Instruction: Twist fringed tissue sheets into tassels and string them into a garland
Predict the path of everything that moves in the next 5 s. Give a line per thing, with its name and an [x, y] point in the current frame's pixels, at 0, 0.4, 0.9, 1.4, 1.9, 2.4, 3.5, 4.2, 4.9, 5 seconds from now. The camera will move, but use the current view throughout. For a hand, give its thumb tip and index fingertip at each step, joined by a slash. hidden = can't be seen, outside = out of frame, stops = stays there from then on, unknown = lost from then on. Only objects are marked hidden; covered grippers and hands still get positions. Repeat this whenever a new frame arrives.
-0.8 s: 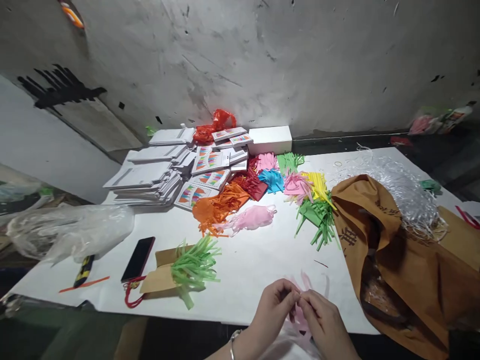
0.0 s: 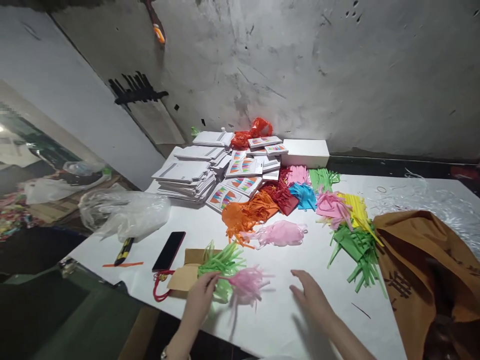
pink tissue tassel: [243, 283] [229, 265] stops
pink fringed tissue sheet: [280, 234] [274, 235] [292, 259] [301, 298] [292, 298] [298, 297] [295, 286] [294, 295] [295, 291] [294, 290]
left hand: [221, 276]/[221, 273] [256, 252]/[256, 243] [291, 273]/[294, 275] [291, 317]/[296, 309] [279, 311]/[283, 292] [292, 312]/[296, 311] [285, 285]/[281, 287] [285, 310]/[291, 307] [287, 287]/[282, 282] [287, 286]/[282, 280]
right hand: [292, 284]/[289, 272] [279, 222]/[280, 216] [312, 279]/[303, 279] [330, 305]/[335, 289] [308, 319]/[300, 295] [314, 317]/[307, 310] [303, 277]/[305, 275] [306, 311]/[300, 316] [301, 285]/[303, 281] [299, 295]/[300, 291]

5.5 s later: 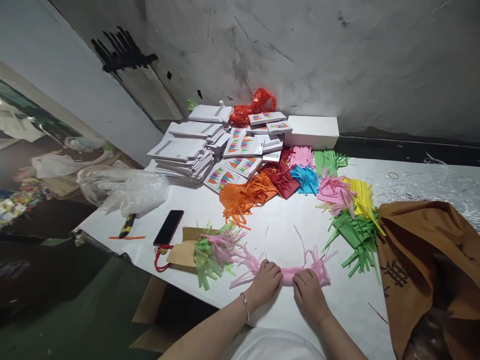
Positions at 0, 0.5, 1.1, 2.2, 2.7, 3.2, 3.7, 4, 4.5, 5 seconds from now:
pink fringed tissue sheet: [288, 276] [284, 277] [283, 275] [285, 282] [281, 280] [280, 282] [285, 282] [285, 280] [299, 293] [375, 352]
left hand: [281, 282]/[284, 282] [272, 278]/[276, 281] [278, 278]/[279, 274] [274, 273]/[274, 276] [276, 280]/[279, 283] [278, 281]/[278, 284] [274, 276]/[277, 279] [278, 283]/[283, 289] [300, 292]/[294, 298] [396, 340]/[377, 339]
right hand: [288, 283]/[290, 280] [292, 276]/[296, 274] [283, 281]/[285, 277] [298, 281]/[299, 283] [281, 284]/[284, 280] [280, 284]/[283, 279] [292, 280]/[295, 277] [286, 283]/[289, 280] [299, 291]/[298, 295] [381, 339]/[371, 325]

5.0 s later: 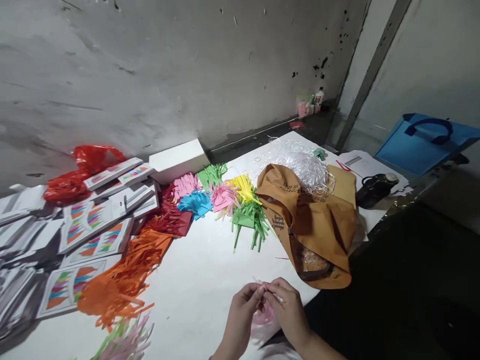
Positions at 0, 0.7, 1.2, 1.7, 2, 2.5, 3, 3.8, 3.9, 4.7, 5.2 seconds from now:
pink fringed tissue sheet: [263, 308] [307, 306] [313, 302] [285, 281] [241, 332] outside outside outside outside outside outside
left hand: [265, 286]/[266, 294] [308, 259]/[310, 263] [313, 254]/[311, 255] [278, 276]/[279, 281] [232, 309]/[239, 312] outside outside [191, 355]/[203, 358] [192, 358]/[204, 354] [194, 354]/[200, 357] [162, 356]/outside
right hand: [266, 292]/[258, 290] [309, 292]/[309, 310] [315, 290]/[316, 307] [284, 285]/[285, 301] [245, 314]/[247, 334] outside outside outside [198, 359]/outside [201, 352]/outside outside

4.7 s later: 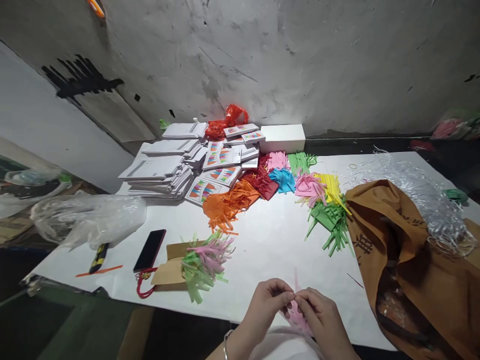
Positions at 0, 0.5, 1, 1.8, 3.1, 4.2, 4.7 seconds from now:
pink fringed tissue sheet: [297, 312] [280, 290] [222, 235] hidden [237, 223] stops
stack of yellow fringed tissue: [330, 188] [330, 188] [330, 188] [326, 185] [319, 196] [323, 198] [323, 199]
stack of pink fringed tissue: [309, 187] [309, 187] [309, 187] [302, 181] stops
left hand: [297, 294]/[293, 298] [269, 274]/[270, 284] [211, 228]/[210, 225] [296, 188]/[295, 185] [310, 199]/[320, 203] [326, 208]/[324, 212] [326, 208]/[324, 214]
right hand: [298, 296]/[296, 312] [279, 293]/[278, 300] [313, 207]/[315, 203] [336, 191]/[336, 191] [320, 206]/[319, 211] [325, 214]/[322, 211] [326, 211]/[327, 211]

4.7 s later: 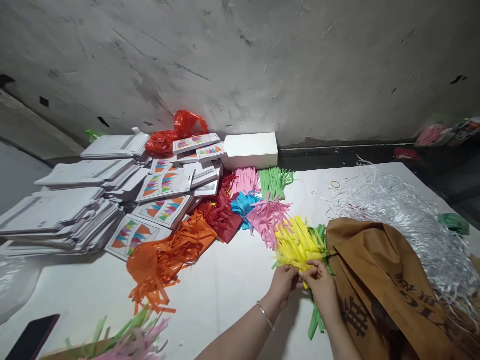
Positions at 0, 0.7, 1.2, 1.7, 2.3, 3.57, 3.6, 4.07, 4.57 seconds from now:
left hand: [305, 268]/[302, 274] [305, 269]/[304, 277] [305, 268]/[303, 277] [307, 271]/[302, 274] [304, 270]/[304, 274] [308, 272]/[308, 273] [308, 272]/[308, 274] [307, 277]/[302, 272] [311, 282]/[310, 288]
right hand: [304, 269]/[307, 265] [307, 271]/[303, 278] [303, 269]/[307, 278] [308, 267]/[308, 273] [313, 280]/[311, 275] [313, 272]/[311, 277] [313, 272]/[311, 277] [319, 279]/[322, 277] [324, 287]/[322, 273]

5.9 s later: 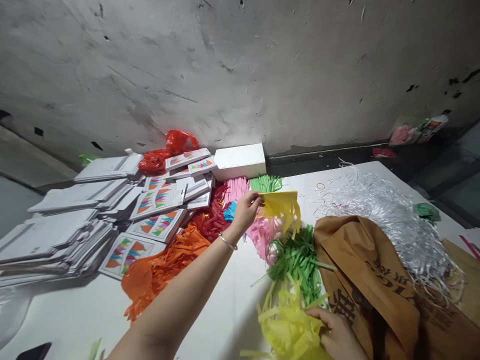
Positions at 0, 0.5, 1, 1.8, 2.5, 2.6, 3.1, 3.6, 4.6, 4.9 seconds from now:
yellow fringed tissue sheet: hidden [285, 330] outside outside outside outside outside outside outside outside
stack of yellow fringed tissue: [281, 208] [291, 217] stops
left hand: [265, 198]/[265, 198] [273, 331]/[292, 308] outside outside outside outside outside outside/[232, 358] outside outside

